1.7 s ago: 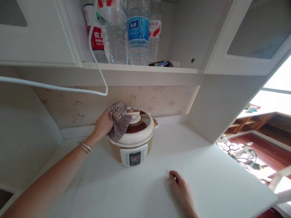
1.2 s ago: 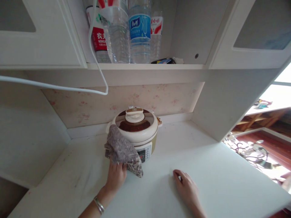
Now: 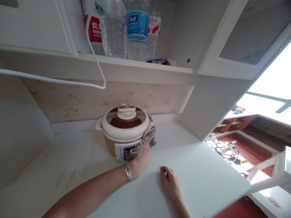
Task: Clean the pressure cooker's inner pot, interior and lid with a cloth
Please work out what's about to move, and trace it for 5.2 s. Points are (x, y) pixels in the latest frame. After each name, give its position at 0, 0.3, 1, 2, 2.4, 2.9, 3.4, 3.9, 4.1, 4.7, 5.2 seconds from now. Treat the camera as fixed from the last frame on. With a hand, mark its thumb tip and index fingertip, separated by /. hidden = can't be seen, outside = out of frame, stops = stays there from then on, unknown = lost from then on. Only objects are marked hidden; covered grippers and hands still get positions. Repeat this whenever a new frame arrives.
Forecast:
gold and white pressure cooker: (126, 134) (126, 134) (126, 134) (144, 130) (159, 129) (166, 128) (164, 130) stops
gray patterned cloth: (144, 144) (143, 161) (148, 185) (175, 177) (182, 176) (184, 178) (177, 177) stops
left hand: (147, 151)/(151, 148) (147, 167)/(152, 166) (108, 166)/(107, 162) (121, 134)/(124, 131) (142, 134)/(137, 133) (153, 133)/(148, 134) (115, 170)/(118, 169) (103, 168)/(105, 175) (103, 169)/(104, 177) (105, 169)/(107, 177) (106, 169)/(108, 177)
right hand: (163, 170)/(160, 169) (164, 170)/(161, 170) (146, 179)/(146, 166) unknown

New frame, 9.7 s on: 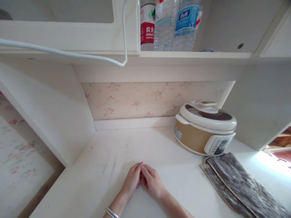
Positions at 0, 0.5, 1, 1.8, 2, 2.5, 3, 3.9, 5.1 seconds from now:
gold and white pressure cooker: (205, 129) (205, 129) (205, 129) (205, 129) (205, 129) (205, 129) (205, 129) (196, 129) (114, 133)
left hand: (144, 162)/(144, 171) (144, 162)/(144, 171) (144, 162)/(145, 171) (143, 162)/(145, 171) (143, 162)/(145, 170) (143, 162)/(144, 171) (163, 143)/(165, 144) (173, 115)/(173, 121) unknown
right hand: (142, 164)/(141, 176) (141, 164)/(141, 177) (141, 165)/(141, 177) (142, 165)/(141, 178) (142, 165)/(141, 177) (141, 164)/(140, 177) (154, 156)/(145, 162) (144, 171)/(138, 176) (141, 172)/(136, 174)

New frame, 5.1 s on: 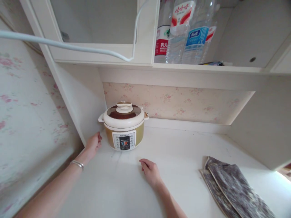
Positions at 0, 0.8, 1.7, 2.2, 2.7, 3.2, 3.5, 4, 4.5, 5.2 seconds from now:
gray patterned cloth: (234, 191) (237, 202) (115, 179) (112, 163) (107, 172) (105, 175) (111, 166) stops
right hand: (143, 161)/(139, 162) (224, 185)/(226, 181) (144, 141)/(146, 137) (133, 140)/(138, 136) unknown

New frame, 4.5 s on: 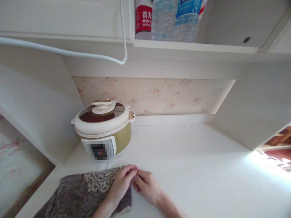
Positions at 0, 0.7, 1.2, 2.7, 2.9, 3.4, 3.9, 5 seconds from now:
right hand: (135, 175)/(136, 187) (133, 182)/(132, 183) stops

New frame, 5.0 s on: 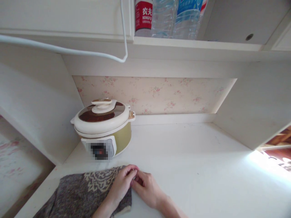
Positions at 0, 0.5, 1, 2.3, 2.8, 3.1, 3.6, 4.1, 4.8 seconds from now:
gold and white pressure cooker: (103, 129) (103, 129) (103, 129) (103, 129) (107, 130) (110, 130) (148, 133) (157, 132) (156, 134)
left hand: (137, 170)/(140, 170) (137, 170)/(140, 172) (137, 170)/(140, 171) (68, 149)/(68, 148) unknown

